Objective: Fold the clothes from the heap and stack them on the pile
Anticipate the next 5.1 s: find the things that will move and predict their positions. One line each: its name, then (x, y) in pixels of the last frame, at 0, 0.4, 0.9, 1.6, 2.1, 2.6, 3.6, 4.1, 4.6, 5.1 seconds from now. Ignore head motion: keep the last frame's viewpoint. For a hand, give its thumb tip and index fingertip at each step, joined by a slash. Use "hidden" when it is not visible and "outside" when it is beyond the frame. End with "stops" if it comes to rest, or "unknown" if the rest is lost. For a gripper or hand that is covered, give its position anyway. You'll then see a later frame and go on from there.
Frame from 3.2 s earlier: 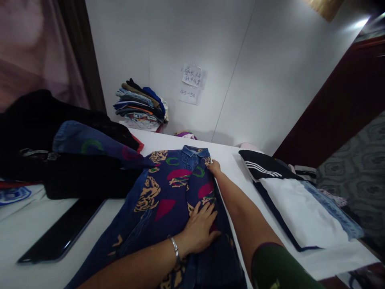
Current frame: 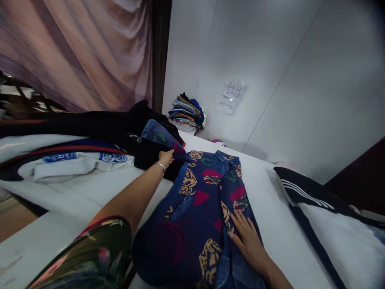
blue patterned denim shirt: (202, 213) (202, 212) (203, 211) (200, 213) (203, 212) (227, 213) (226, 204) (221, 199) (223, 202) (224, 204)
left hand: (174, 150)/(173, 153) (174, 143)/(169, 145) (167, 133)/(165, 132) (222, 186)/(228, 190) (173, 197)/(173, 188) (217, 207)/(219, 200) (218, 147)/(220, 152) (221, 153)/(221, 155) (223, 158)/(219, 160) (214, 185)/(211, 179)
right hand: (229, 233)/(229, 213) (229, 235)/(229, 213) (229, 236)/(229, 213) (229, 168)/(223, 166) (235, 150)/(229, 150) (253, 131)/(247, 133) (256, 169)/(254, 164) (225, 223)/(212, 213) (238, 231)/(224, 218) (239, 237)/(228, 221)

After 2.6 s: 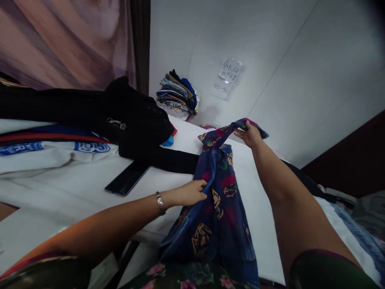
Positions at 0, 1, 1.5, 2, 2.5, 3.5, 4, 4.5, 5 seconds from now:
blue patterned denim shirt: (217, 201) (216, 191) (212, 187) (214, 190) (214, 192) (216, 196) (213, 200) (213, 191) (213, 187)
left hand: (208, 197)/(210, 190) (210, 135)/(212, 141) (213, 141)/(213, 144) (214, 147)/(211, 149) (205, 174)/(202, 168) (207, 206)/(204, 178) (204, 207)/(201, 181) (202, 209)/(208, 194) (202, 213)/(210, 204)
right hand: (246, 121)/(241, 122) (247, 160)/(245, 155) (214, 209)/(203, 201) (226, 215)/(214, 205) (227, 220)/(217, 207) (230, 216)/(225, 206) (210, 179)/(216, 169) (202, 161)/(207, 152) (200, 156)/(205, 151)

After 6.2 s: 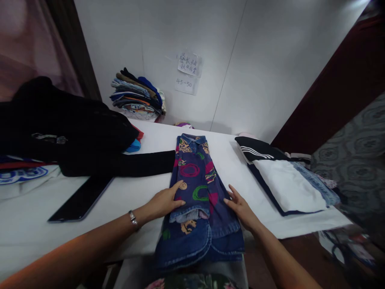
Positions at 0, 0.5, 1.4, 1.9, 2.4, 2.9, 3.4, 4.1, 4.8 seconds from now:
blue patterned denim shirt: (197, 188) (198, 191) (168, 195) (157, 197) (171, 190) (181, 195) (195, 192) (208, 191) (206, 188)
left hand: (183, 202)/(183, 182) (179, 202)/(164, 193) unknown
right hand: (225, 198)/(228, 185) (231, 216)/(221, 204) (201, 189)/(200, 185) (209, 147)/(208, 148) (239, 160)/(242, 158) (262, 180)/(260, 180) unknown

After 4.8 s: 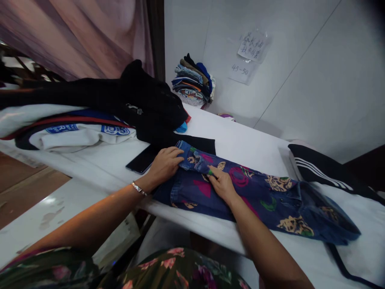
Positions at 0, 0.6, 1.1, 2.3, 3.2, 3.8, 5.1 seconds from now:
blue patterned denim shirt: (241, 189) (239, 190) (235, 190) (221, 187) (222, 188) (236, 191) (253, 196)
left hand: (178, 164)/(185, 160) (169, 176)/(179, 176) (197, 161)/(195, 156) (201, 174)/(202, 163) (203, 174)/(202, 163) (176, 162)/(170, 156) (228, 150)/(225, 147)
right hand: (209, 176)/(202, 168) (209, 186)/(201, 177) (205, 181)/(200, 170) (269, 181)/(276, 178) (241, 176)/(244, 166) (228, 182)/(231, 172) (232, 168)/(215, 159)

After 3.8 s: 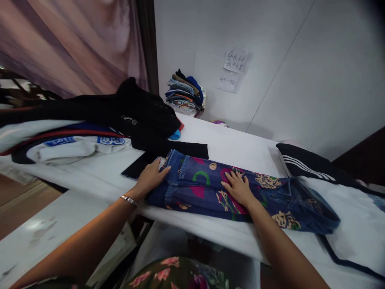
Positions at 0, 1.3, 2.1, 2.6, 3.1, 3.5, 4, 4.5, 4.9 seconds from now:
blue patterned denim shirt: (229, 190) (241, 190) (246, 185) (244, 182) (259, 187) (266, 194) (267, 195) (264, 194) (232, 190)
left hand: (169, 166)/(164, 162) (215, 150)/(213, 148) (232, 177)/(234, 163) (229, 166)/(230, 155) (252, 192)/(253, 177) (266, 207)/(266, 190) (264, 192)/(262, 179) (249, 170)/(246, 168) (213, 167)/(210, 160)
right hand: (221, 182)/(224, 173) (220, 166)/(206, 160) (242, 173)/(232, 171) (250, 176)/(249, 177) (286, 188)/(277, 187) (309, 193)/(293, 192) (288, 197)/(294, 186) (280, 202)/(281, 193) (250, 202)/(249, 191)

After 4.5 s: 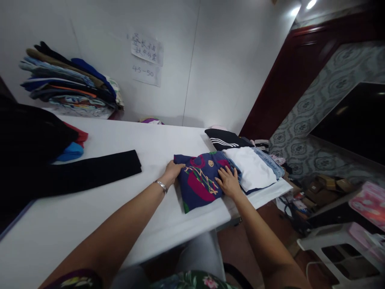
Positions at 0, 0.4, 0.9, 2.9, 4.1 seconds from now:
blue patterned denim shirt: (203, 178) (175, 190) (174, 191) (173, 186) (171, 187)
left hand: (186, 163)/(184, 162) (146, 177)/(142, 171) (146, 166)/(147, 169) (178, 220)/(177, 195) (173, 188)/(168, 175)
right hand: (215, 178)/(215, 170) (194, 192)/(191, 182) (192, 156)/(194, 151) unknown

